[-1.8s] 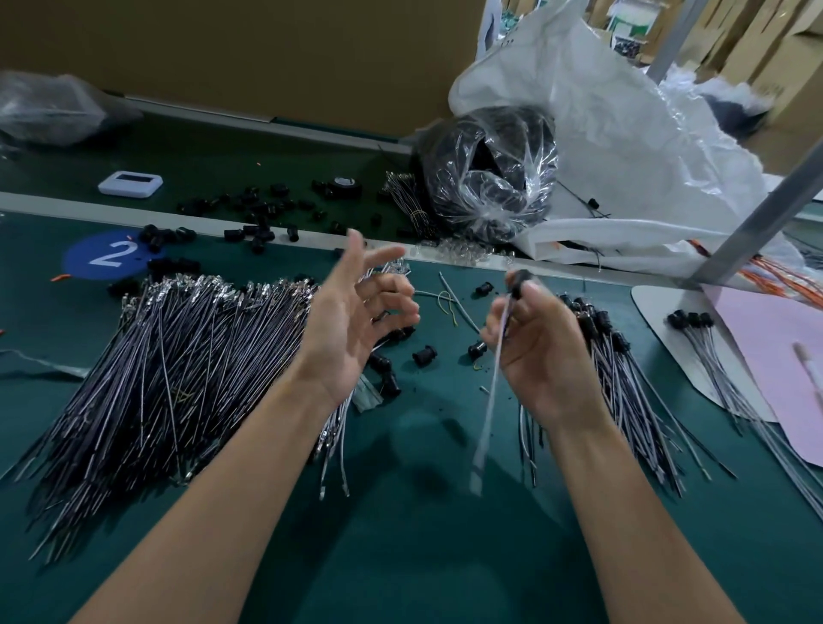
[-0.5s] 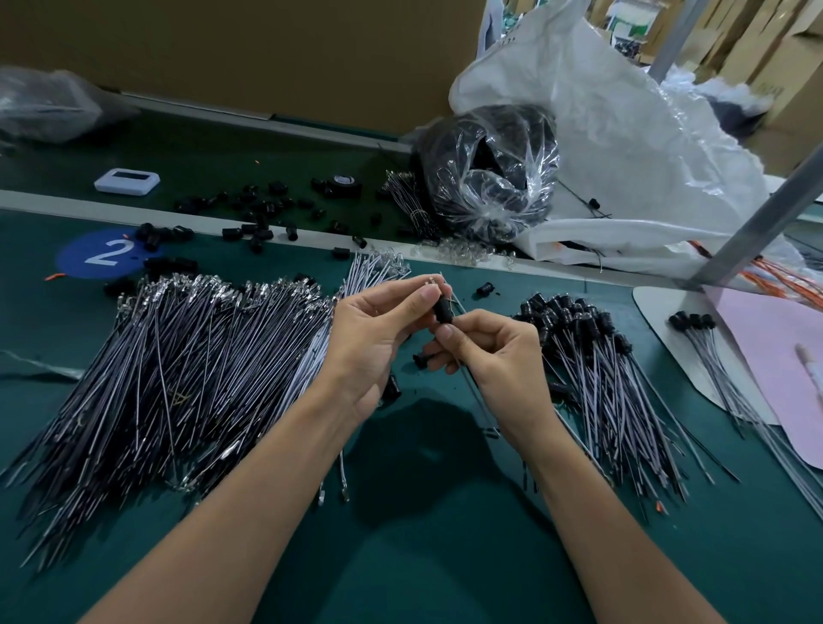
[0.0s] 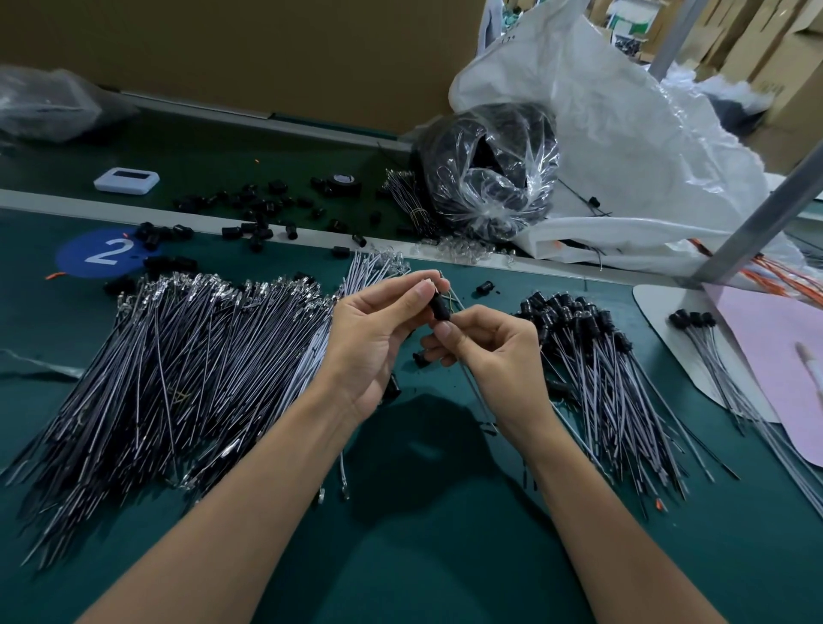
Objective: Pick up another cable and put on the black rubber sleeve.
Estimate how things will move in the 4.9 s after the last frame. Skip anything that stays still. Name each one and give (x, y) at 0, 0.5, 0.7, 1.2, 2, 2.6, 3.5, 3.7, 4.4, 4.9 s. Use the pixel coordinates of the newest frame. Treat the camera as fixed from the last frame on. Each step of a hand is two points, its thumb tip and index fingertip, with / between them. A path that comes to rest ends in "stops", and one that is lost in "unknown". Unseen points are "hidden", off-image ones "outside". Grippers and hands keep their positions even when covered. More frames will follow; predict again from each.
left hand: (429, 291)/(443, 280) (431, 293)/(441, 284) (437, 299)/(441, 291) (464, 326)/(464, 304) (465, 316)/(469, 298) (452, 296)/(454, 282) (438, 296)/(442, 291) (433, 301)/(434, 299) (437, 297)/(447, 289) (438, 293)/(446, 287)
right hand: (434, 326)/(431, 329) (435, 324)/(433, 318) (437, 325)/(436, 318) (452, 324)/(445, 317) (451, 319)/(446, 320) (443, 326)/(443, 320) (440, 326)/(439, 320) (440, 327)/(439, 324) (445, 324)/(439, 320) (440, 325)/(441, 318)

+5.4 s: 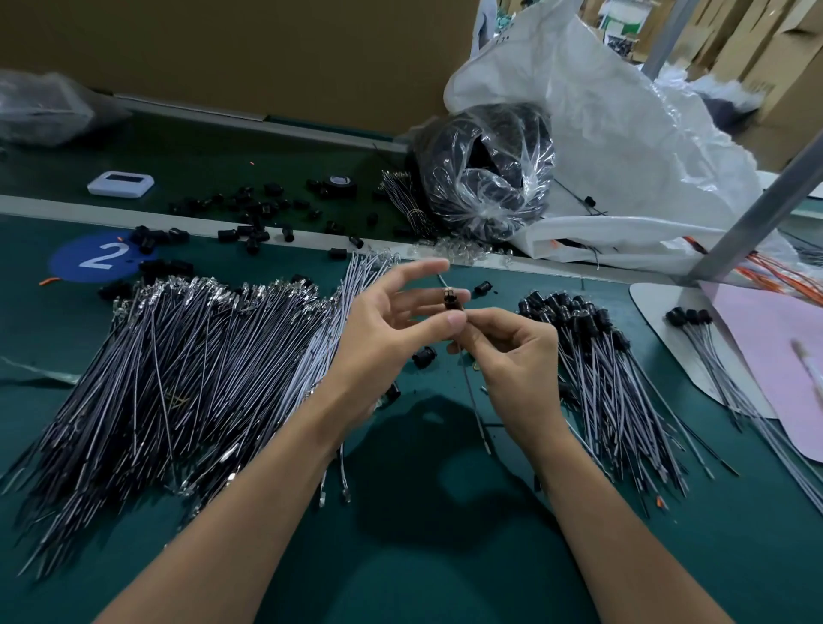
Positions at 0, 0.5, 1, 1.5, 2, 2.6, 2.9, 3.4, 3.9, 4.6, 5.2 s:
cable with black rubber sleeve: (464, 367) (459, 364) (443, 357) (395, 380) (394, 376) (399, 378) (401, 383) (403, 384) (408, 379) (416, 380) (729, 372)
left hand: (463, 322)/(454, 277) (461, 317)/(463, 289) (455, 303)/(454, 288) (428, 318)/(422, 308) (439, 319)/(435, 304) (453, 347)/(455, 318) (456, 346)/(460, 315) (461, 352)/(463, 329) (469, 346)/(474, 329) (470, 342)/(477, 333) (321, 241)/(380, 268)
right hand: (448, 322)/(444, 313) (444, 322)/(441, 330) (426, 335)/(425, 341) (491, 260)/(478, 253) (486, 250)/(483, 248) (470, 325)/(456, 311) (477, 320)/(464, 306) (475, 327)/(463, 311) (478, 330)/(481, 324) (481, 334)/(484, 332) (688, 286)/(685, 290)

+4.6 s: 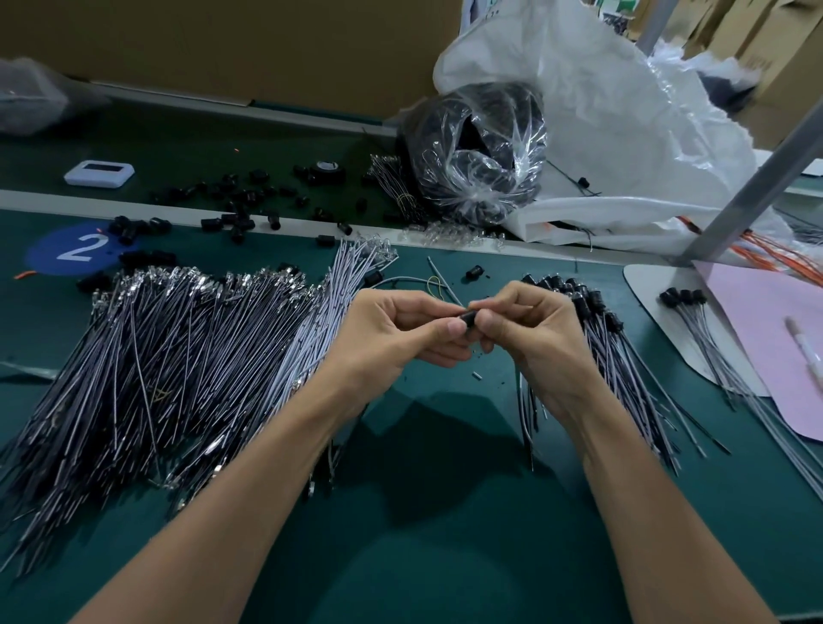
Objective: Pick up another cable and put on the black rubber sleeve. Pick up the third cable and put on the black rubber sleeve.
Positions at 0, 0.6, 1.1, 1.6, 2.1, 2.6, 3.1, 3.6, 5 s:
cable with black rubber sleeve: (405, 367) (723, 351) (668, 384) stops
light grey wire: hidden hidden hidden hidden (405, 289) (498, 266) (470, 292) (480, 294) (457, 300)
black wire: hidden hidden hidden hidden hidden hidden hidden (214, 316) (468, 337)
left hand: (461, 327)/(467, 317) (303, 225)/(366, 252) (309, 226)/(369, 257) (285, 221)/(345, 248) (288, 223)/(342, 249) (375, 290)/(401, 263) (276, 334)/(258, 325) (243, 301)/(254, 298) (446, 312)/(445, 306)
right hand: (471, 319)/(475, 316) (682, 265)/(679, 269) (499, 313)/(477, 309) (356, 359)/(342, 340) (415, 297)/(406, 290) (473, 278)/(457, 271) (465, 299)/(464, 278) (473, 289)/(468, 285) (447, 305)/(442, 306)

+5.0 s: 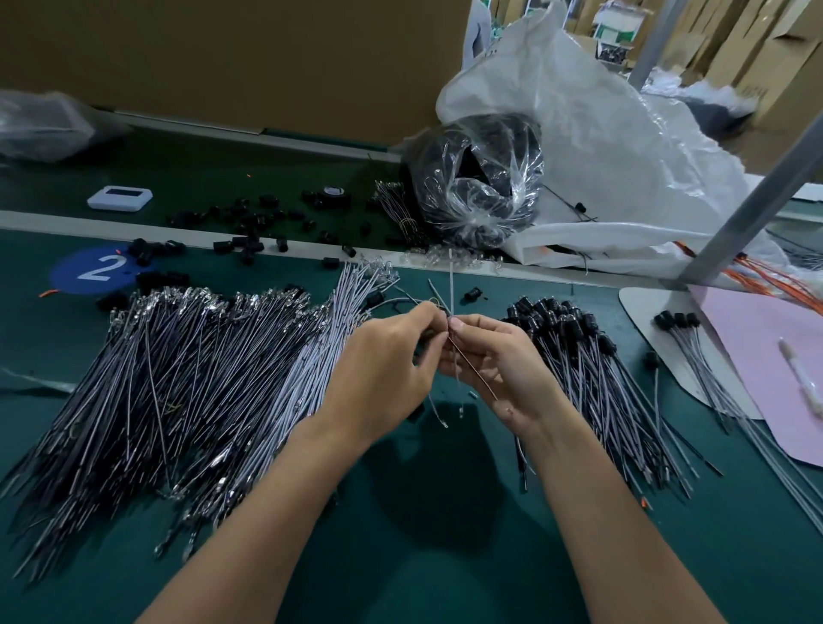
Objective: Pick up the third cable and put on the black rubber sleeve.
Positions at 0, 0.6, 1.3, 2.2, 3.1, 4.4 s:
light grey wire: (453, 322) (428, 332) (475, 338) (473, 327) (469, 333) (473, 310)
black wire: (463, 358) (448, 360) (479, 343) (475, 334) (473, 339) (473, 312)
black rubber sleeve: hidden hidden (428, 343) (393, 286) (430, 310) (415, 300)
left hand: (442, 333)/(442, 328) (421, 309)/(408, 286) (430, 349)/(421, 330) (379, 286)/(390, 274) (425, 302)/(427, 296) (405, 291)/(406, 291)
right hand: (443, 327)/(438, 328) (430, 342)/(426, 336) (468, 320)/(468, 313) (461, 318)/(462, 313) (463, 314)/(463, 308) (478, 315)/(473, 304)

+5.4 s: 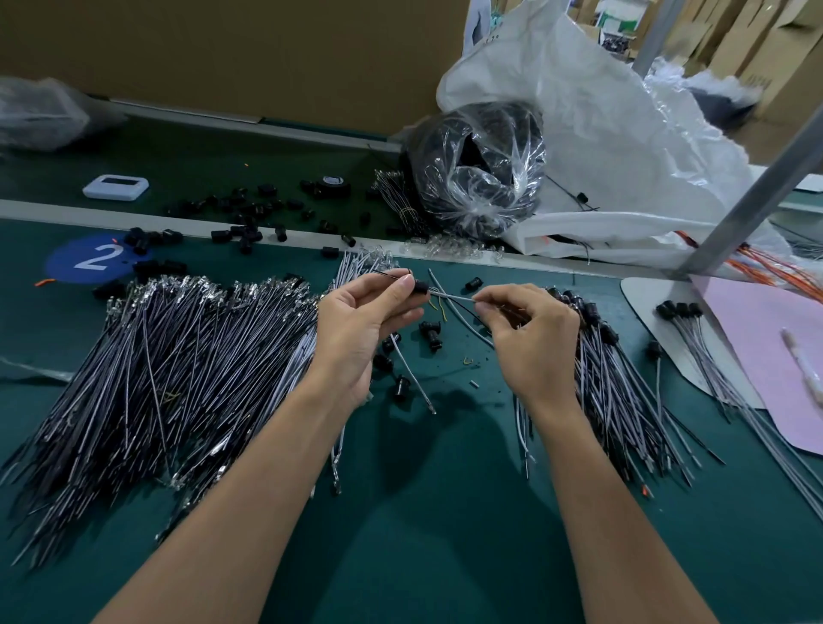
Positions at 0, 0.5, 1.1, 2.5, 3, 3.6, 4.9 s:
light grey wire: (473, 300) (459, 309) (425, 285) (447, 348) (447, 349) (451, 346) (458, 345)
black wire: (473, 302) (459, 311) (424, 290) (448, 356) (450, 355) (455, 352) (460, 349)
black rubber sleeve: (419, 287) (437, 298) (468, 301) (428, 298) (427, 294) (426, 294) (435, 302)
left hand: (411, 281)/(413, 277) (427, 292)/(430, 288) (364, 256)/(370, 255) (424, 280)/(432, 270) (412, 268)/(416, 253) (407, 269)/(412, 263) (429, 294)/(421, 293)
right hand: (477, 304)/(471, 296) (464, 313)/(458, 304) (463, 306)/(466, 298) (429, 320)/(426, 318) (427, 316)/(427, 312) (431, 315)/(429, 309) (436, 315)/(434, 308)

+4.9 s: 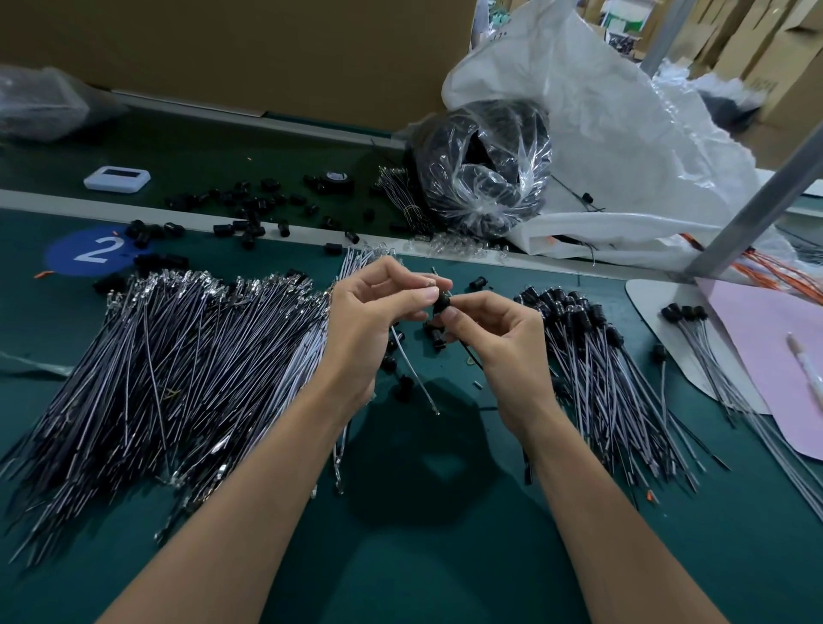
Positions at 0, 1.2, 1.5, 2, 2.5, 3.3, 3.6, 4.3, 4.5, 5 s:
light grey wire: (463, 345) (439, 326) (383, 361) (417, 405) (411, 390) (394, 379) (394, 379) (400, 373) stops
black wire: (465, 349) (440, 329) (381, 361) (405, 407) (408, 392) (391, 380) (392, 380) hidden hidden hidden
black rubber sleeve: (441, 301) (434, 267) (406, 271) (436, 316) (444, 305) (453, 324) (459, 323) stops
left hand: (436, 292)/(428, 291) (452, 285)/(448, 265) (418, 289)/(424, 283) (441, 330)/(442, 326) (443, 320)/(450, 310) (450, 338)/(455, 320) (454, 335)/(460, 321) (453, 332)/(461, 313) stops
right hand: (441, 314)/(439, 307) (428, 317)/(433, 326) (472, 272)/(461, 287) (486, 249)/(481, 251) (460, 293)/(460, 286) (455, 327)/(462, 321) (470, 324)/(465, 312) stops

